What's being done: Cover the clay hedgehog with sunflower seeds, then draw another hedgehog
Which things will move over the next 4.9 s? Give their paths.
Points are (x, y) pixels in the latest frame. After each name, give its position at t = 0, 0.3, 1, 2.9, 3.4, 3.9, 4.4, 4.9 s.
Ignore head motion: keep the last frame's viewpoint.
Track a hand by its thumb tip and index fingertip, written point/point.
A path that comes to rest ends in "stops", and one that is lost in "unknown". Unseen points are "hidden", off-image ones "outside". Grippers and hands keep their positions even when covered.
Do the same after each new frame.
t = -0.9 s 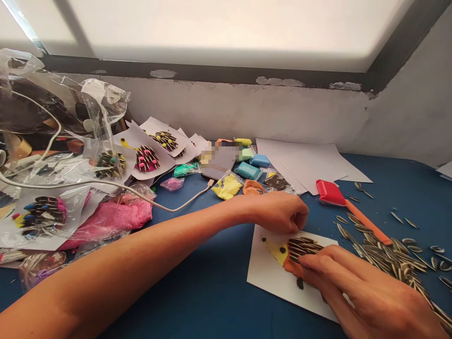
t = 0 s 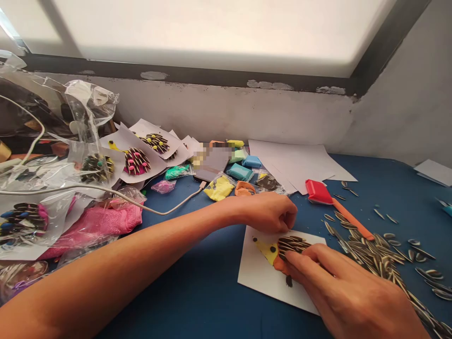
striped sunflower seed: hidden hidden hidden hidden hidden (334, 236) (328, 224) (309, 226)

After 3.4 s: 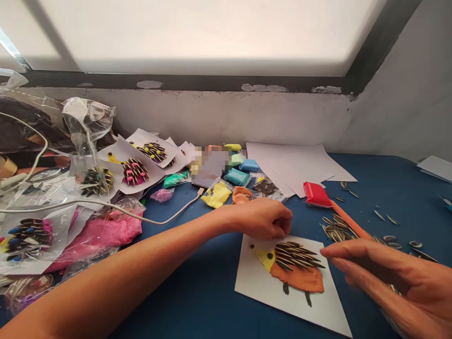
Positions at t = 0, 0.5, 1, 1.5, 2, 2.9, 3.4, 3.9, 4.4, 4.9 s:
striped sunflower seed: hidden (331, 240) (324, 229) (307, 230) (297, 269) (279, 268) stops
right hand: (338, 256)/(331, 253) (337, 241)/(328, 236) (324, 228)/(320, 233) (316, 226)/(303, 231) (308, 280)/(299, 279) (292, 278)/(280, 276) (291, 278)/(282, 276) (370, 235)/(370, 235) (331, 232)/(332, 239) (352, 229)/(340, 229)

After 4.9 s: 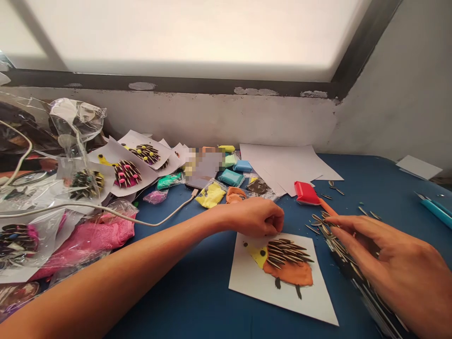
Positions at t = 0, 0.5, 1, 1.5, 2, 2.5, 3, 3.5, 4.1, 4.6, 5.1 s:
black pen: (352, 279) (352, 279) (352, 279) (352, 279) (352, 279) (352, 279) (352, 279) (352, 279) (335, 252) (334, 253) (321, 225)
right hand: (336, 223)/(327, 224) (318, 224)/(312, 229) (323, 217)/(323, 222) (325, 215)/(317, 214) (320, 212)/(319, 222) (342, 231)/(325, 232) (335, 234)/(324, 232) (356, 254)/(369, 276) (343, 256)/(342, 267) (346, 271)/(359, 283) (334, 235)/(335, 243)

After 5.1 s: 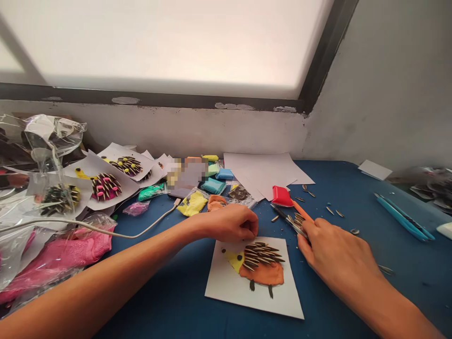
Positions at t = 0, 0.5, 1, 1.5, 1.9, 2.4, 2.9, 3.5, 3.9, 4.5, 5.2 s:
black pen: (292, 224) (283, 225) (283, 225) (277, 230) (283, 232) (288, 234) (286, 219) stops
striped sunflower seed: hidden hidden (297, 246) (296, 252) (297, 257) (300, 257) (300, 257) (302, 244) (273, 264) (263, 263) (258, 262)
left hand: (249, 237)/(249, 241) (250, 236)/(250, 239) (249, 237)/(250, 239) (252, 236)/(267, 225) (251, 235)/(269, 217) (251, 235)/(271, 227) (252, 236)/(268, 224) (251, 236)/(266, 227) stops
right hand: (303, 233)/(306, 240) (311, 217)/(307, 225) (303, 245)/(302, 255) (302, 250)/(312, 268) (302, 254)/(306, 266) (300, 238)/(298, 244) (303, 241)/(306, 249) (301, 247)/(310, 260) (282, 265)/(276, 266) (272, 273)/(271, 268) (260, 267)/(261, 273)

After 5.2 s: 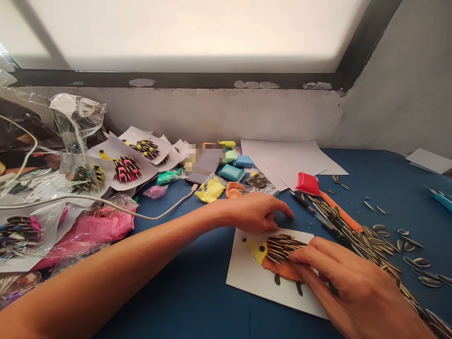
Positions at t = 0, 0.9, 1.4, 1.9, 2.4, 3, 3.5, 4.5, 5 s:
striped sunflower seed: hidden hidden hidden (347, 251) (332, 260) (289, 273) (275, 265) stops
left hand: (275, 227)/(290, 220) (277, 230)/(279, 226) (277, 230)/(279, 227) (276, 230)/(280, 226) (275, 230)/(280, 226) (275, 229)/(280, 225) (275, 229)/(281, 226) (275, 229)/(280, 225) (274, 230)/(274, 232)
right hand: (290, 264)/(290, 270) (382, 252)/(381, 257) (368, 264)/(381, 281) (349, 250)/(345, 256) (335, 262)/(326, 260) (301, 284)/(281, 275) (289, 277)/(273, 273) (289, 268)/(288, 278) (361, 238)/(373, 246)

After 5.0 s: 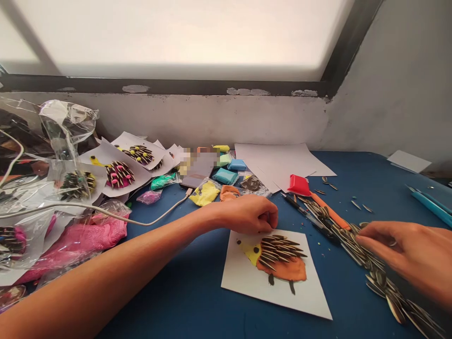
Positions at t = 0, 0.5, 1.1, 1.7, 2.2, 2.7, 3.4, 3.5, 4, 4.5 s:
striped sunflower seed: hidden (352, 230) (287, 266) (280, 263) stops
striped sunflower seed: hidden hidden hidden hidden hidden hidden hidden hidden (347, 227) (331, 238)
right hand: (349, 235)/(359, 242) (356, 228)/(362, 241) (297, 268)/(289, 273) (287, 266)/(288, 279) (285, 260)/(287, 276) (351, 230)/(350, 231) (340, 228)/(333, 235) (338, 229)/(334, 238) (344, 220)/(348, 237) (332, 235)/(323, 235)

